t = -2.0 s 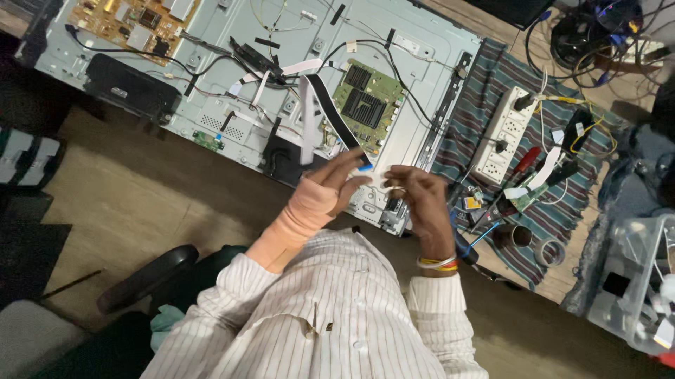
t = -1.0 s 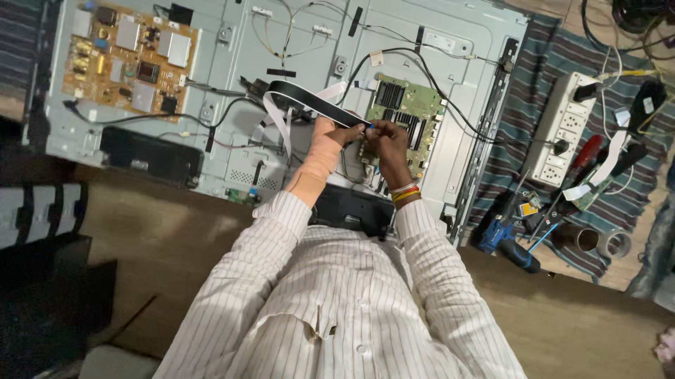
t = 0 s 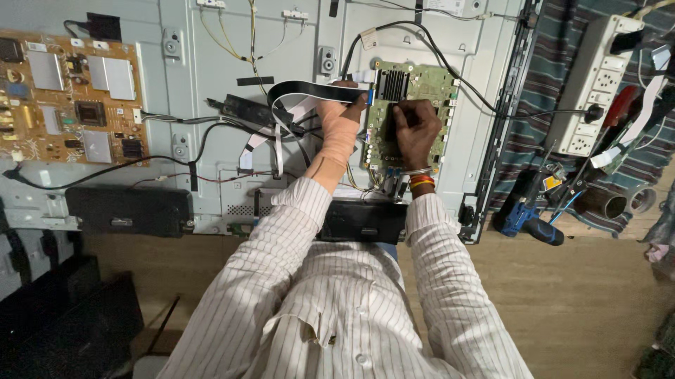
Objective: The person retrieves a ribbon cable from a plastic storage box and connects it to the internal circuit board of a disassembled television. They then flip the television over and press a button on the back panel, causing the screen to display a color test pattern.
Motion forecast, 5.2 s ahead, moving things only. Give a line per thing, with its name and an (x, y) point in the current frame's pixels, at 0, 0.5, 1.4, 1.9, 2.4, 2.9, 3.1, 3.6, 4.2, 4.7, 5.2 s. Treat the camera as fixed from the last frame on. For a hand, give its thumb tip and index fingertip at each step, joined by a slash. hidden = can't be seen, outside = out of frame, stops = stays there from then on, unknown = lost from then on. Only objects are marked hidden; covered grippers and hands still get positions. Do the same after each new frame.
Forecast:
black ribbon cable with blue tip: (298, 88) (295, 83) (291, 78) (290, 75) (287, 73) (287, 73) (286, 73) (285, 75) (285, 78) stops

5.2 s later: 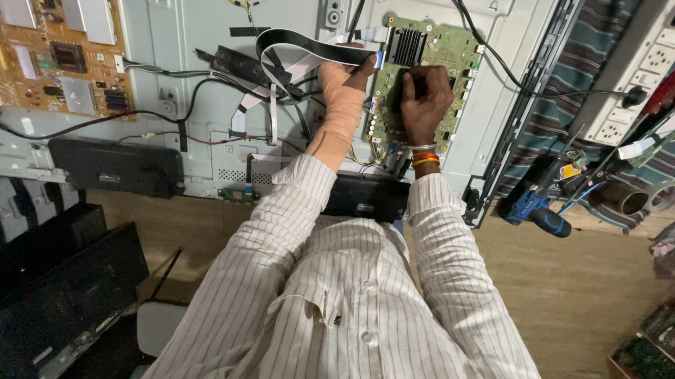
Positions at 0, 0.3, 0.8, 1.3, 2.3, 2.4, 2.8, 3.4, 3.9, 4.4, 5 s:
black ribbon cable with blue tip: (291, 37) (291, 37) (292, 28) (294, 26) (302, 7) (297, 5) (293, 20) outside outside outside outside
left hand: (378, 60)/(363, 51) (379, 60)/(366, 51) (379, 58)/(368, 48) (380, 56)/(367, 45) (391, 32)/(379, 23) (391, 46)/(380, 44) (269, 132)/(260, 114) (253, 171)/(241, 159) (248, 124)/(252, 107) (260, 130)/(260, 124) (254, 135)/(254, 116)
right hand: (408, 74)/(413, 76) (408, 74)/(414, 77) (407, 73)/(414, 75) (407, 72)/(414, 72) (406, 58)/(410, 55) (404, 65)/(406, 55) (358, 123)/(360, 112) (292, 117)/(294, 115) (267, 107)/(272, 94) (272, 111)/(273, 91) (275, 113)/(279, 95)

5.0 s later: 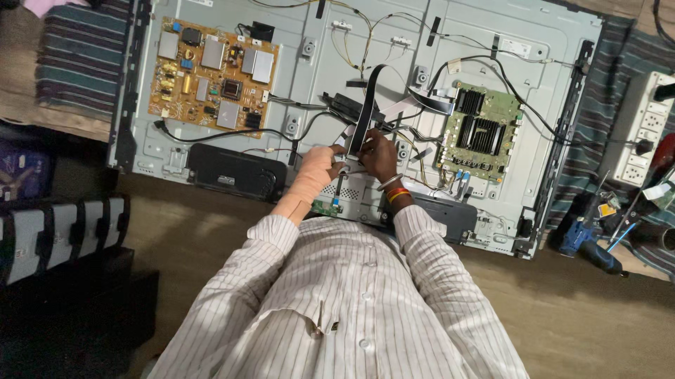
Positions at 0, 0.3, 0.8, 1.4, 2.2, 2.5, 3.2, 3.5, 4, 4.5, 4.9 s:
black ribbon cable with blue tip: (374, 74) (377, 72) (371, 75) (374, 83) (575, 134) stops
disassembled flat-screen television: (348, 107) (348, 107) (348, 107) (348, 107) (348, 107) (348, 107) (348, 107) (348, 107) (353, 97) (385, 60) (397, 24)
left hand: (343, 165)/(344, 151) (344, 165)/(345, 151) (344, 167)/(345, 152) (342, 164)/(346, 154) (320, 246)/(318, 244) (330, 244)/(325, 244) (254, 230)/(263, 219) (215, 212)/(249, 200) (228, 192)/(245, 188) (188, 132)/(185, 140) (174, 4)/(168, 32)
right hand: (357, 152)/(364, 138) (356, 154)/(363, 140) (359, 155)/(365, 142) (361, 159)/(366, 145) (577, 184)/(582, 181) (647, 150)/(659, 138) (544, 234)/(544, 236) (446, 249)/(444, 237) (440, 240)/(443, 232) (618, 227)/(592, 231) outside

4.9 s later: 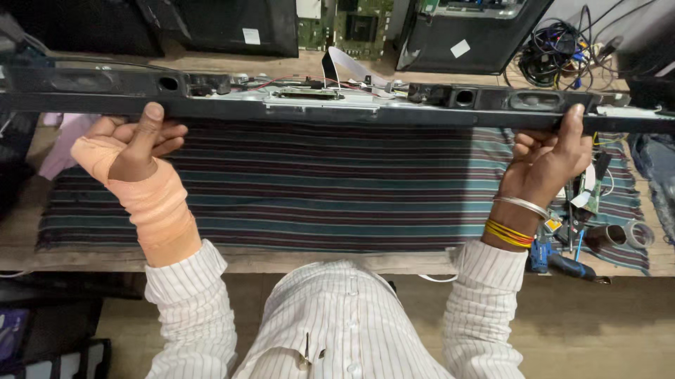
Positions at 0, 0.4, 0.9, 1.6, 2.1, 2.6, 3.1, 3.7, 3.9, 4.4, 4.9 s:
disassembled flat-screen television: (322, 100) (323, 95) (310, 103) (312, 93) (313, 60) (311, 51) (312, 53) (311, 62) (311, 94) (309, 164) (301, 190)
left hand: (158, 97)/(152, 119) (160, 94)/(132, 114) (128, 99)/(107, 122) (115, 83)/(94, 110) (111, 32)/(100, 57) (101, 16)/(88, 49) (107, 19)/(86, 56) (106, 32)/(94, 68) (106, 77)/(109, 107) (163, 269)/(183, 274) (210, 285)/(222, 280)
right hand: (585, 108)/(567, 125) (599, 100)/(585, 122) (609, 103)/(591, 124) (626, 91)/(606, 109) (629, 44)/(607, 71) (638, 36)/(613, 67) (635, 37)/(615, 65) (628, 43)/(609, 62) (603, 80)/(592, 99) (484, 259)/(485, 263) (439, 284)/(434, 288)

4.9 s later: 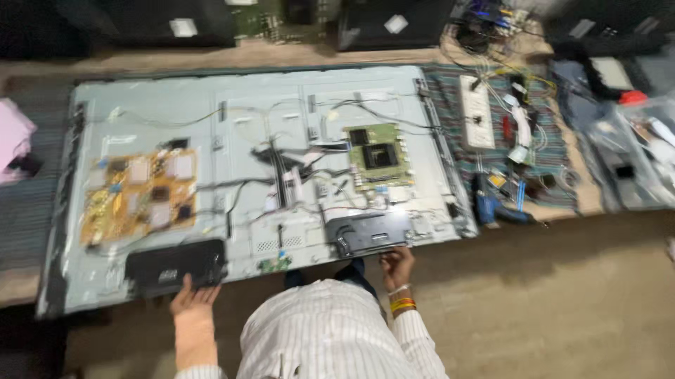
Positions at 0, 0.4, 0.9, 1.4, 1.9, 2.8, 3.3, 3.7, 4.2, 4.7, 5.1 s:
disassembled flat-screen television: (264, 174) (262, 176) (269, 178) (288, 186) (281, 181) stops
left hand: (185, 273)/(197, 269) (184, 270)/(210, 274) (194, 274)/(209, 280) (252, 284)/(250, 295) (324, 244)/(312, 239) (343, 263)/(330, 261) (346, 250)/(336, 244) (369, 244)/(359, 237) (361, 250)/(348, 245) (364, 254)/(348, 249) (365, 258)/(350, 254)
right hand: (399, 239)/(395, 244) (401, 244)/(391, 248) (404, 255)/(391, 256) (379, 247)/(382, 259) (336, 238)/(334, 234) (364, 247)/(360, 243) (425, 171)/(427, 169) (474, 131)/(489, 108) (469, 140)/(484, 111) (466, 142)/(487, 104) (464, 140)/(485, 105)

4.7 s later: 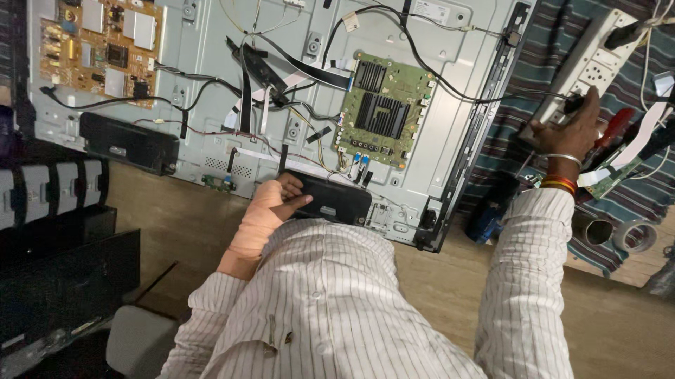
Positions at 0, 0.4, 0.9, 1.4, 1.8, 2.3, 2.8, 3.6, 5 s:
black ribbon cable with blue tip: (251, 39) (251, 39) (251, 39) (251, 39) (251, 39) (251, 39) (251, 39) (251, 39) (270, 49)
left hand: (309, 201)/(299, 187) (308, 206)/(298, 193) (246, 158)/(237, 153) (238, 158)/(231, 137) (243, 171)/(238, 151) (240, 166)/(235, 146) (234, 160)/(229, 146) (230, 160)/(226, 143) (239, 129)/(239, 125)
right hand: (529, 120)/(602, 80) (527, 117)/(597, 79) (400, 142)/(411, 126) (243, 126)/(224, 120) (251, 127)/(237, 121) (255, 126)/(235, 124) (249, 128)/(237, 125) (243, 126)/(237, 123) (253, 132)/(258, 130)

